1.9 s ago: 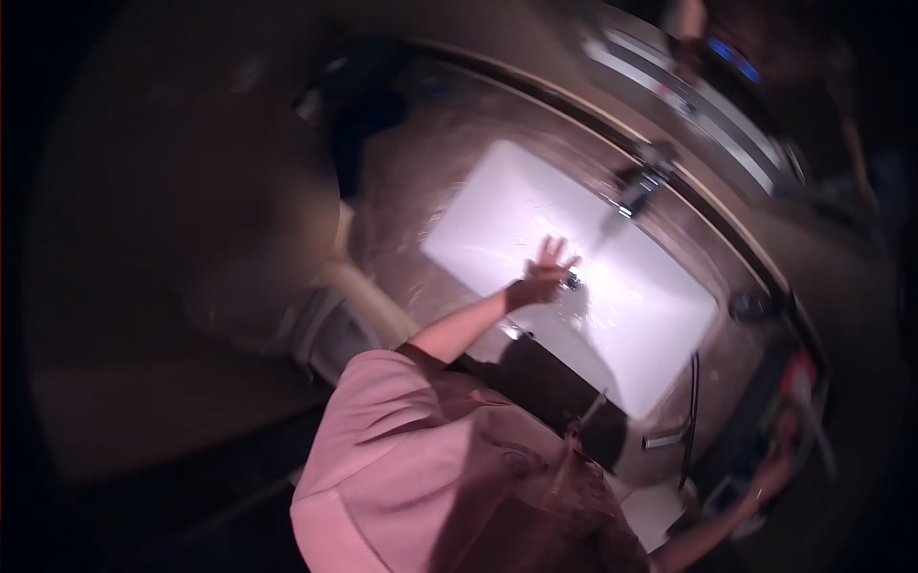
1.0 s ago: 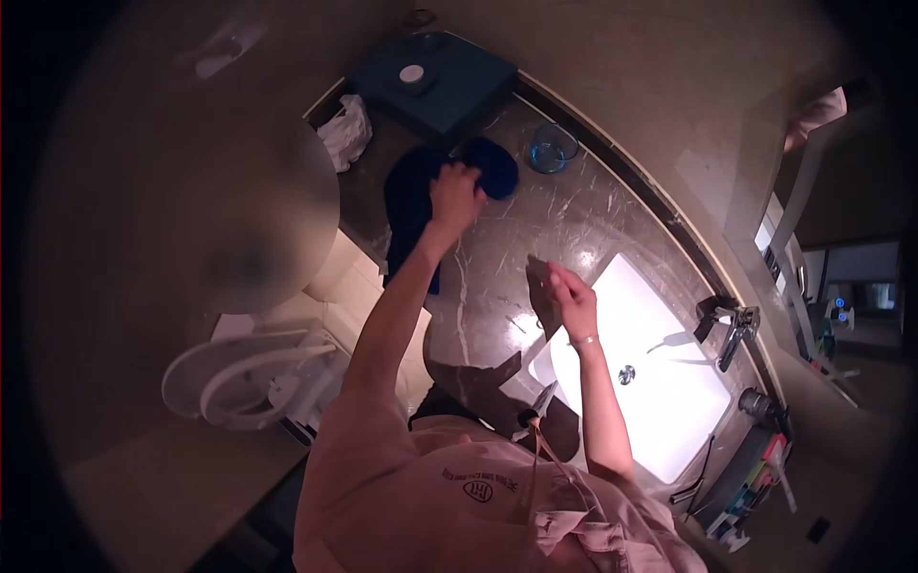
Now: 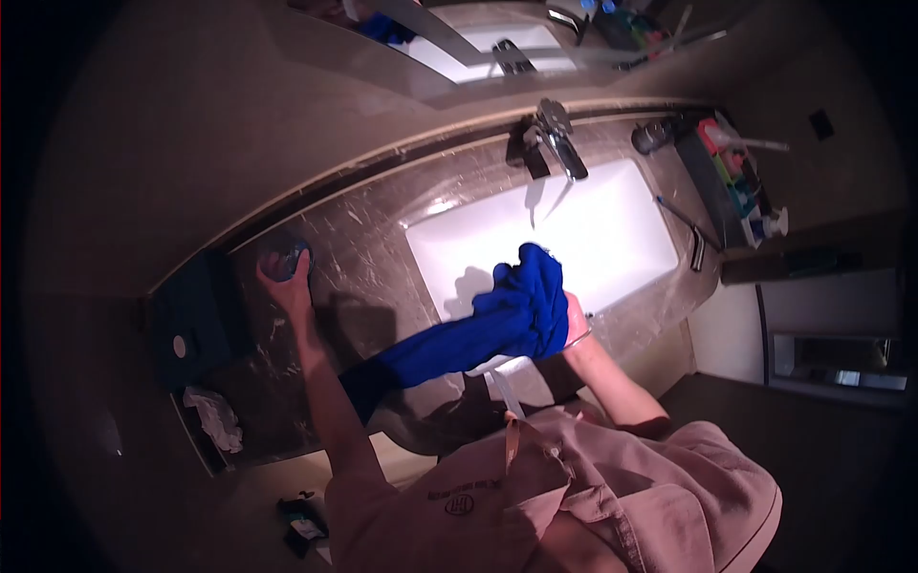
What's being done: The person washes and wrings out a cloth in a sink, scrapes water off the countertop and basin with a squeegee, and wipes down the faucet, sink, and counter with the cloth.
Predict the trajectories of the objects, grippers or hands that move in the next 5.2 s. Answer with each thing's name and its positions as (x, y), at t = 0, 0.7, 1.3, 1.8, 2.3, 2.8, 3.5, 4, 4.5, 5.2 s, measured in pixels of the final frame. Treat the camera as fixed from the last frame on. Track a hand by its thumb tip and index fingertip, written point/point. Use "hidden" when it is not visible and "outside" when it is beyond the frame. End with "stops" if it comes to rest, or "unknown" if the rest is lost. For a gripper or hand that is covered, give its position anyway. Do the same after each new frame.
blue cloth: (495, 318) (555, 210) (542, 250) (542, 250) (542, 250) (516, 253) (517, 243) (515, 254) (546, 249) (539, 253)
clear drinking glass: (283, 258) (525, 241) (552, 217) (558, 215) (576, 203) (552, 204) (554, 223) (556, 223) (548, 230) (543, 216)
left hand: (306, 254)/(266, 252) (542, 263)/(501, 225) (569, 226)/(557, 205) (533, 199)/(553, 199) (573, 197)/(557, 188) (564, 206)/(545, 197) (553, 213)/(544, 209) (553, 216)/(542, 208) (549, 241)/(541, 214) (544, 206)/(537, 211)
right hand: (546, 277)/(522, 273) (594, 177)/(579, 175) (563, 205)/(551, 207) (588, 222)/(568, 196) (555, 200)/(551, 196) (548, 219)/(542, 222) (552, 218)/(548, 205) (551, 226)/(552, 222) (566, 237)/(555, 222) (551, 242)/(543, 233)

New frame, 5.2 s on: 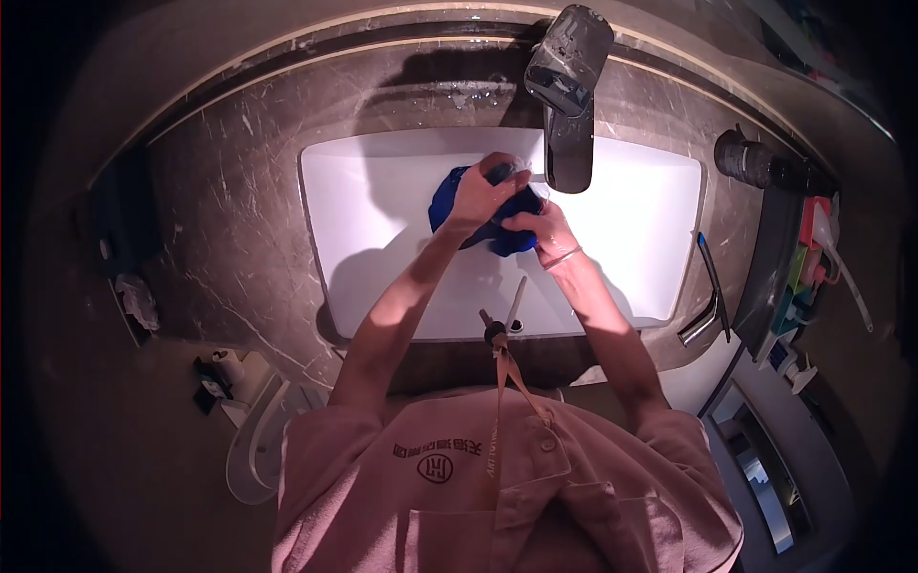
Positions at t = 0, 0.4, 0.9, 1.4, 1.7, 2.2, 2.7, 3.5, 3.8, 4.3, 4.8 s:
blue cloth: (488, 226) (516, 218) (556, 233) (493, 230) (464, 207) (463, 213) (476, 215) (471, 223) (481, 213) (467, 228) (510, 223)
clear drinking glass: (514, 183) (542, 171) (527, 183) (520, 191) (540, 191) (534, 184) (498, 200) (226, 219) (188, 197) (187, 197) (185, 205)
left hand: (524, 167)/(517, 165) (562, 177)/(555, 157) (524, 162)/(542, 166) (545, 204)/(525, 156) (554, 218)/(534, 167) (518, 164)/(542, 170) (520, 227)/(481, 188) (237, 236)/(192, 233) (197, 198)/(160, 204) (200, 192)/(158, 203) (196, 199)/(145, 223)
right hand: (509, 222)/(509, 199) (546, 210)/(559, 184) (602, 232)/(615, 195) (552, 166)/(543, 167) (564, 188)/(567, 165) (559, 205)/(555, 188) (561, 234)/(561, 210) (523, 217)/(523, 177) (535, 179)/(541, 147) (536, 168)/(539, 168) (593, 209)/(604, 188)

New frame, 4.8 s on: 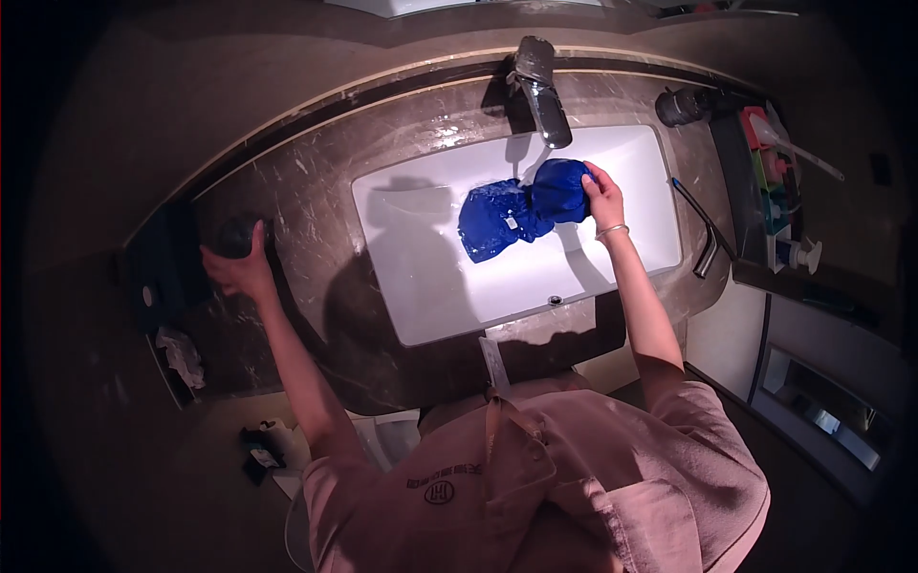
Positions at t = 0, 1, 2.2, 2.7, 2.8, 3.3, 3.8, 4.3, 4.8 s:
blue cloth: (524, 209) (556, 192) (544, 226) (599, 222) (607, 228) (604, 232) (770, 86) hidden outside
left hand: (257, 224)/(205, 247) (501, 173)/(499, 177) (496, 191)/(525, 212) (577, 218)/(598, 223) (587, 224)/(622, 223) (628, 251)/(614, 231) (573, 211)/(556, 189) (489, 269)/(489, 262) (466, 220)/(466, 214)
right hand: (580, 179)/(583, 163) (577, 192)/(598, 163) (585, 260)/(577, 247) (622, 204)/(594, 177) (653, 216)/(612, 176) (594, 185)/(592, 182) (798, 72)/(804, 64) unknown

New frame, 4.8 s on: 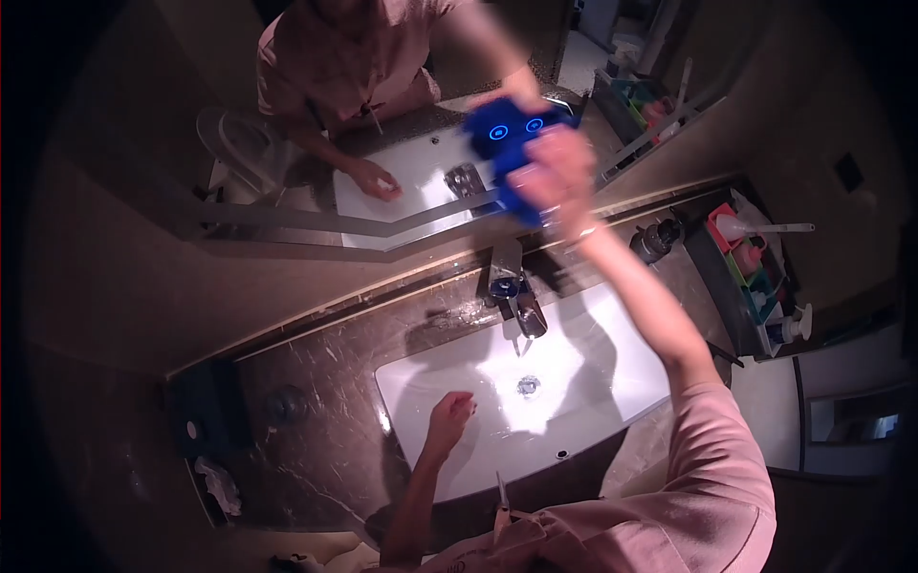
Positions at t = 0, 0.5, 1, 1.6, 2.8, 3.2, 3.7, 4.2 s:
blue cloth: (516, 165) (510, 289) (522, 319) (467, 331) (532, 383) (540, 350) (488, 411) (521, 376)
left hand: (470, 402)/(471, 396) (489, 287)/(501, 288) (477, 271)/(493, 284) (392, 421)/(393, 412) (522, 356)/(535, 356) (501, 349)/(505, 335) (469, 451)/(478, 441) (519, 412)/(517, 410)
right hand: (513, 194)/(519, 171) (531, 279)/(503, 248) (515, 307)/(539, 264) (436, 337)/(438, 308) (528, 364)/(539, 359) (568, 337)/(565, 323) (531, 411)/(526, 401) (538, 376)/(525, 362)

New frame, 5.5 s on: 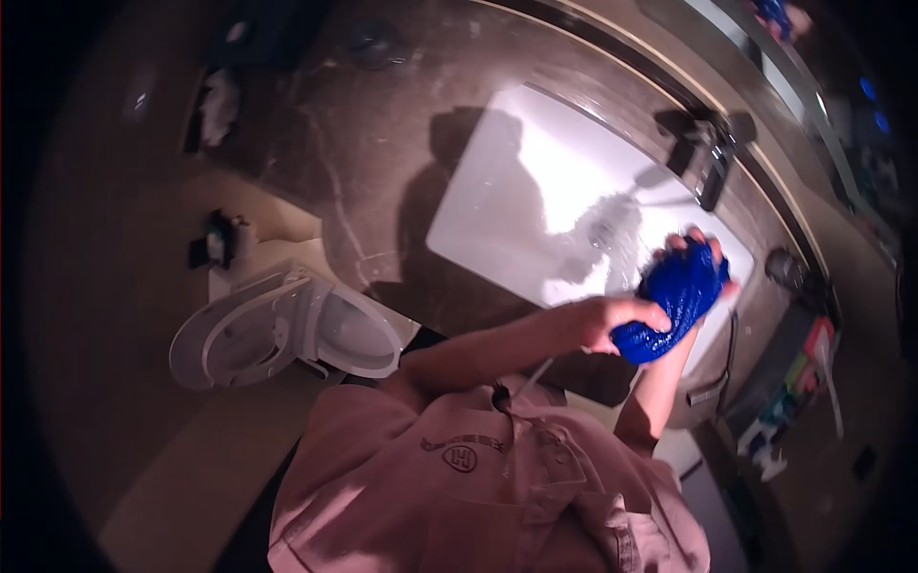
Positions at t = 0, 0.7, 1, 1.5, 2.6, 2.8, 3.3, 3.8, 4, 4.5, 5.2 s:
blue cloth: (674, 298) (660, 300) (742, 243) (692, 248) (635, 287) (603, 266) (584, 261) (419, 226) (337, 201) (307, 143) (374, 94)
clear drinking glass: (376, 46) (376, 46) (376, 46) (376, 46) (376, 46) (376, 46) (376, 46) (376, 46) (376, 46) (376, 46) (341, 69)
left hand: (664, 320)/(674, 322) (645, 318)/(660, 305) (598, 253)/(597, 243) (649, 208)/(672, 249) (640, 352)/(642, 346) (616, 333)/(616, 330) (563, 258)/(564, 222) (320, 203)/(316, 184) (215, 207)/(234, 192) (211, 81)/(237, 73) (386, 45)/(357, 17)
right hand: (729, 281)/(705, 258) (686, 281)/(684, 260) (760, 214)/(763, 169) (703, 239)/(713, 226) (621, 271)/(623, 266) (591, 262)/(595, 256) (625, 255)/(622, 226) (563, 224)/(552, 209) (534, 208)/(539, 179) (488, 131)/(460, 116) (424, 138)/(429, 125)

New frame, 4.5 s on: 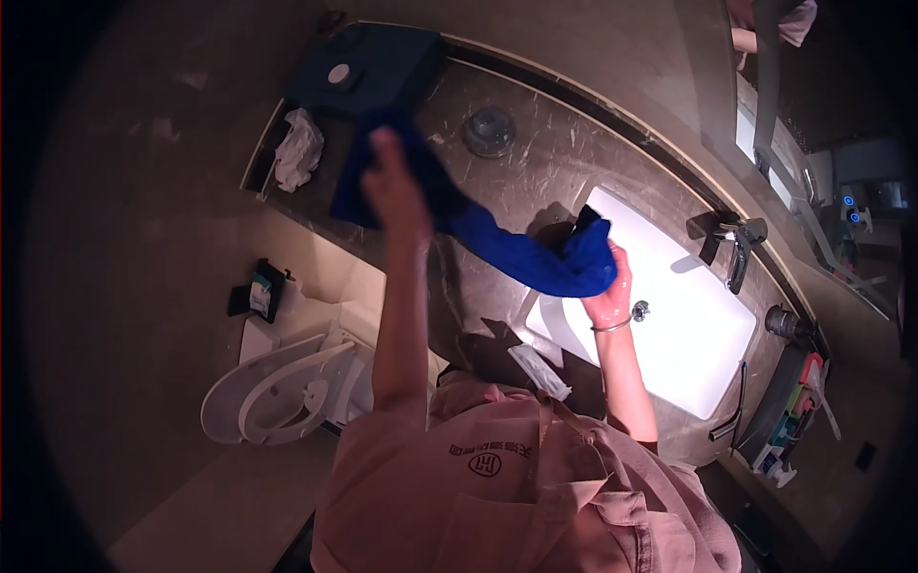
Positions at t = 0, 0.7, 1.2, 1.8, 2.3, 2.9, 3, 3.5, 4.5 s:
blue cloth: (480, 229) (519, 191) (490, 184) (485, 258) (387, 194) (372, 143) (370, 141) (438, 138) (725, 532)
clear drinking glass: (489, 132) (471, 153) (455, 173) (408, 143) (365, 117) (340, 84) (342, 83) (358, 76) hidden
left hand: (393, 134)/(403, 132) (511, 140)/(487, 106) (422, 163)/(446, 143) (464, 203)/(491, 212) (335, 224)/(354, 202) (339, 174)/(356, 164) (339, 167)/(356, 158) (372, 159)/(426, 139) (751, 549)/(748, 545)
right hand: (615, 243)/(597, 228) (584, 247)/(585, 236) (527, 245)/(533, 199) (486, 297)/(482, 273) (375, 125)/(387, 126) (349, 104)/(356, 91) (340, 97)/(355, 84) (421, 109)/(434, 114) (694, 526)/(710, 525)

